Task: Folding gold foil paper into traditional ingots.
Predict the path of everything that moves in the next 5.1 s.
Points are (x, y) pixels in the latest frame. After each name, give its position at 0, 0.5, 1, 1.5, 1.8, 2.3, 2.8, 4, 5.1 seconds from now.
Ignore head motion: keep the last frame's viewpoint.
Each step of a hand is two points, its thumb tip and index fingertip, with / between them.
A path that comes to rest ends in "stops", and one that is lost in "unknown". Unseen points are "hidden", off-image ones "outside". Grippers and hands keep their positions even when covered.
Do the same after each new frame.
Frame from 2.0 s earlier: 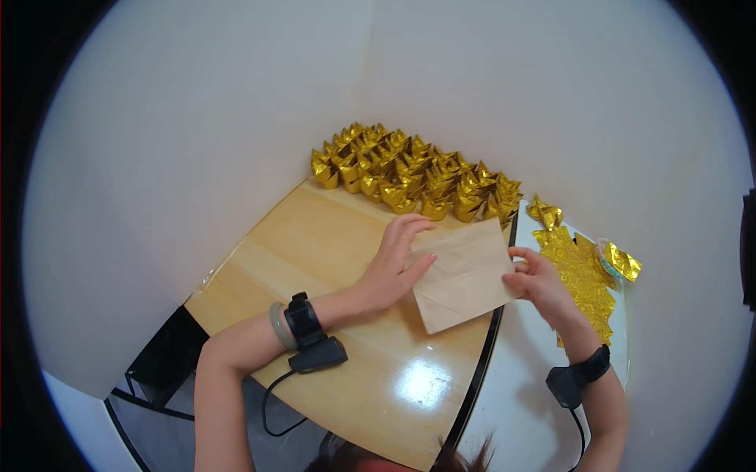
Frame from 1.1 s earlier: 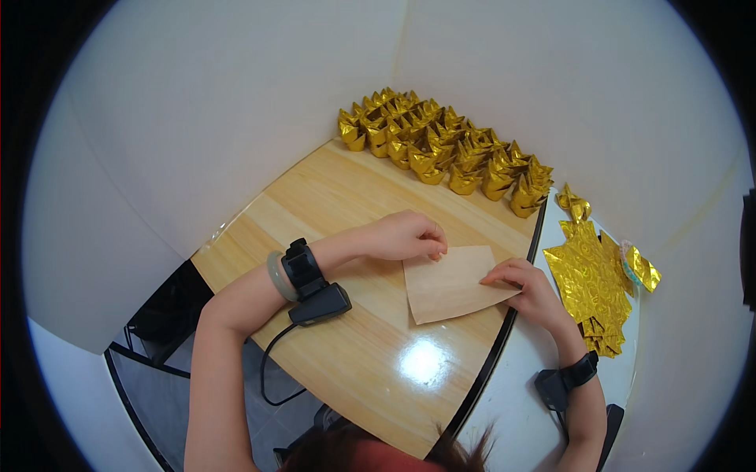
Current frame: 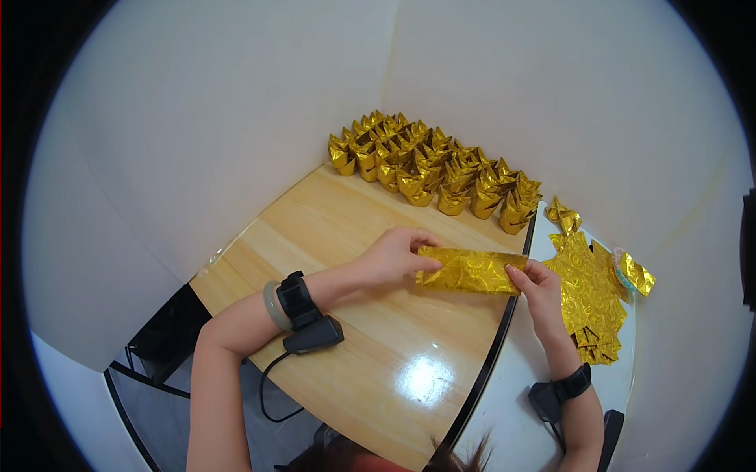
gold foil paper sheet: (470, 271) (472, 269) (469, 270) (472, 269) (468, 267) (441, 303) (440, 306) (435, 303) (443, 309)
left hand: (436, 271)/(444, 250) (435, 247)/(435, 242) (430, 242)/(431, 236) (434, 242)/(436, 237) (420, 251)/(425, 246) (401, 305)/(401, 301) (422, 310)/(438, 305) (414, 317)/(422, 281) (407, 313)/(429, 274)
right hand: (509, 271)/(505, 270) (516, 267)/(516, 264) (518, 268)/(516, 265) (520, 272)/(519, 270) (515, 280)/(516, 274) (491, 325)/(487, 319) (480, 326)/(483, 315) (420, 359)/(443, 286) (462, 313)/(475, 291)

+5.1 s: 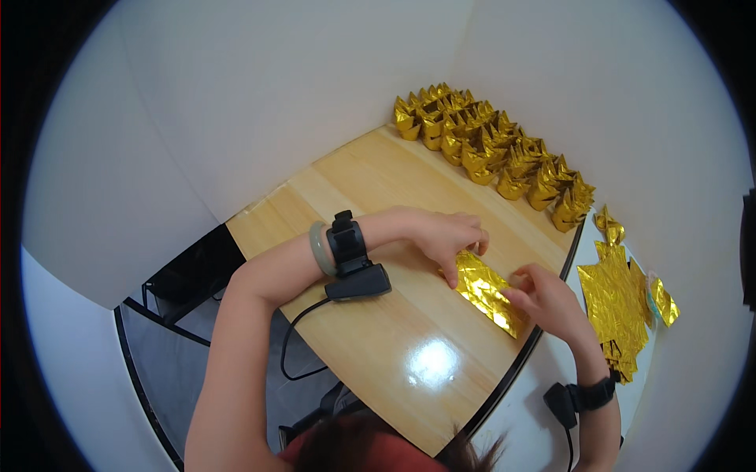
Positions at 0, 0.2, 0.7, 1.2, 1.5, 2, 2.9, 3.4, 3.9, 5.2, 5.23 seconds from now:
gold foil paper sheet: (486, 291) (485, 293) (486, 293) (485, 305) (483, 306) (485, 306) (494, 300) (495, 301) (499, 299) (506, 272) (504, 273)
left hand: (450, 289)/(478, 254) (448, 286)/(478, 253) (451, 274)/(469, 253) (440, 278)/(462, 270) (445, 282)/(458, 280) (453, 292)/(465, 289) (451, 290)/(465, 291) (452, 290)/(467, 289) (467, 293)/(477, 296) (472, 271)/(481, 260) (474, 268)/(482, 258)
right hand: (505, 299)/(520, 280) (483, 279)/(498, 264) (486, 273)/(489, 265) (490, 279)/(486, 270) (490, 284)/(482, 279) (493, 290)/(483, 284) (514, 289)/(520, 280) (538, 312)/(535, 298) (537, 315)/(513, 301) (531, 286)/(532, 278) (533, 286)/(533, 280)

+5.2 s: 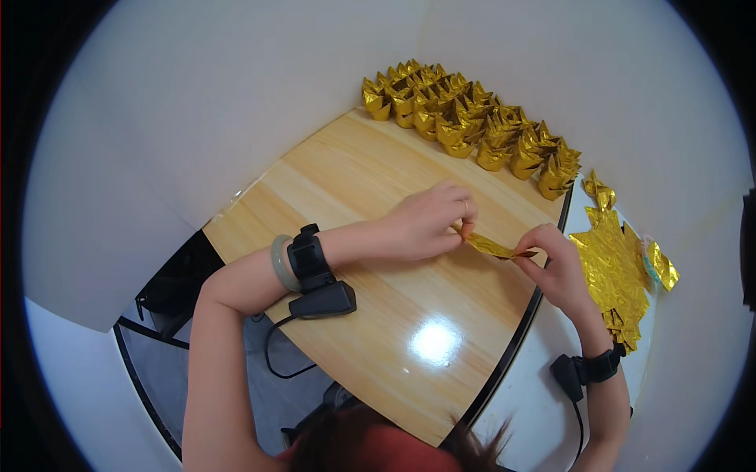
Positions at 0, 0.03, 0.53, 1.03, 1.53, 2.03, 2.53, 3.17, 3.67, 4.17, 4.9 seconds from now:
gold foil paper sheet: (491, 247) (490, 248) (476, 259) (482, 262) (473, 278) (472, 275) (478, 267) (471, 265) (483, 264) (480, 277) (473, 271)
left hand: (455, 249)/(463, 236) (457, 245)/(465, 234) (449, 258)/(478, 246) (443, 265)/(470, 243) (447, 297)/(464, 269) (447, 288)/(445, 273) (457, 266)/(451, 261) (461, 259)/(464, 258) (459, 268)/(462, 262) (465, 263)/(467, 253) (461, 283)/(469, 255)
right hand: (519, 259)/(520, 250) (521, 259)/(521, 252) (496, 279)/(500, 246) (514, 305)/(535, 249) (489, 302)/(496, 272) (492, 294)/(499, 274) (502, 285)/(498, 263) (489, 282)/(486, 249) (505, 319)/(510, 259) (504, 319)/(502, 280) (487, 285)/(489, 272)

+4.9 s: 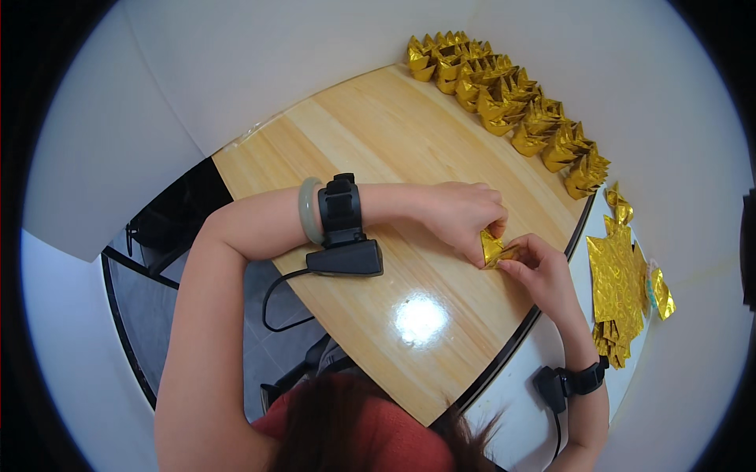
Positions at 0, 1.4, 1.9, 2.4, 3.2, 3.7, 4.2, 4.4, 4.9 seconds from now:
gold foil paper sheet: (491, 250) (482, 245) (476, 240) (475, 239) (471, 237) (479, 244) (502, 230) (487, 233) (489, 252)
left hand: (478, 260)/(490, 233) (480, 233)/(476, 226) (466, 234)/(477, 228) (466, 235)/(477, 229) (470, 234)/(478, 230) (483, 239)/(487, 228) (498, 226)/(506, 220) (483, 222)/(490, 227) (467, 241)/(477, 237)
right hand: (502, 268)/(506, 255) (499, 267)/(501, 241) (507, 260)/(504, 234) (502, 251)/(500, 228) (498, 257)/(500, 247) (496, 254)/(510, 241) (516, 248)/(531, 218) (518, 253)/(510, 235) (515, 276)/(504, 261)

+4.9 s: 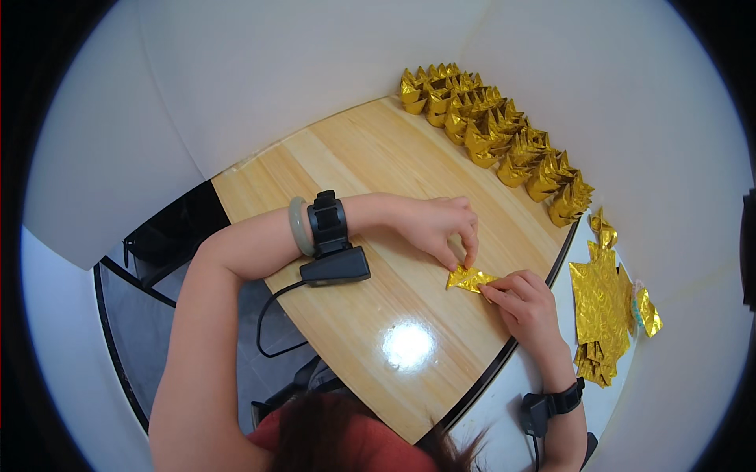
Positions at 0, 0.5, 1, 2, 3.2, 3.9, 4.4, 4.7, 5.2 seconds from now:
gold foil paper sheet: (470, 280) (482, 284) (462, 278) (470, 278) (470, 281) (483, 274) (495, 257) (491, 260) (502, 258)
left hand: (449, 270)/(459, 266) (454, 276)/(463, 268) (463, 273)/(464, 264) (463, 267)/(462, 261) (459, 274)/(465, 267) (486, 269)/(478, 262) (488, 253)/(486, 243) (489, 257)/(491, 247) (494, 244)/(499, 244)
right hand: (496, 302)/(485, 288) (507, 292)/(514, 264) (485, 297)/(481, 271) (499, 293)/(503, 265) (487, 281)/(497, 264) (504, 260)/(501, 262) (506, 261)/(499, 265) (506, 260)/(500, 261) (515, 260)/(497, 249)

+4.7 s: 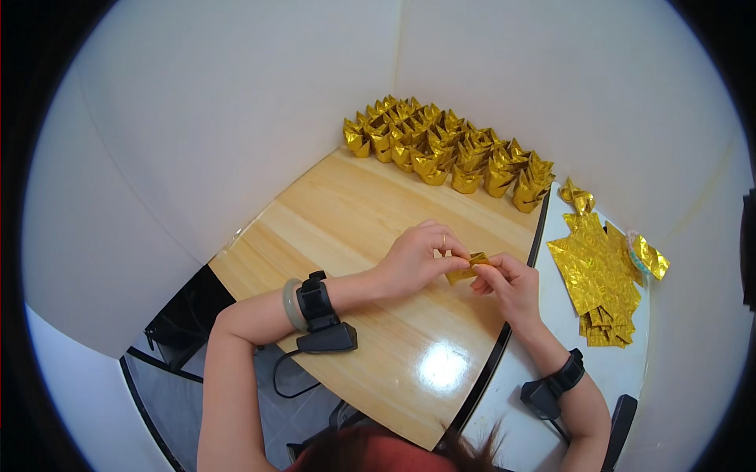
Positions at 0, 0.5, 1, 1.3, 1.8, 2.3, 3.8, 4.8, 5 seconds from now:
gold foil paper sheet: (467, 268) (475, 264) (480, 263) (480, 271) (482, 261) (484, 259) (469, 267) (455, 273) (454, 272)
left hand: (462, 266)/(462, 257) (463, 254)/(471, 251) (459, 246)/(471, 244) (464, 257)/(475, 265) (460, 249)/(473, 258) (464, 270)/(481, 258) (467, 261)/(476, 254) (436, 271)/(441, 267) (433, 271)/(440, 267)
right hand: (481, 264)/(477, 266) (486, 261)/(468, 257) (494, 260)/(482, 262) (494, 263)/(478, 254) (501, 261)/(488, 245) (482, 279)/(487, 245) (463, 293)/(474, 246) (477, 291)/(474, 269) (475, 292)/(473, 271)

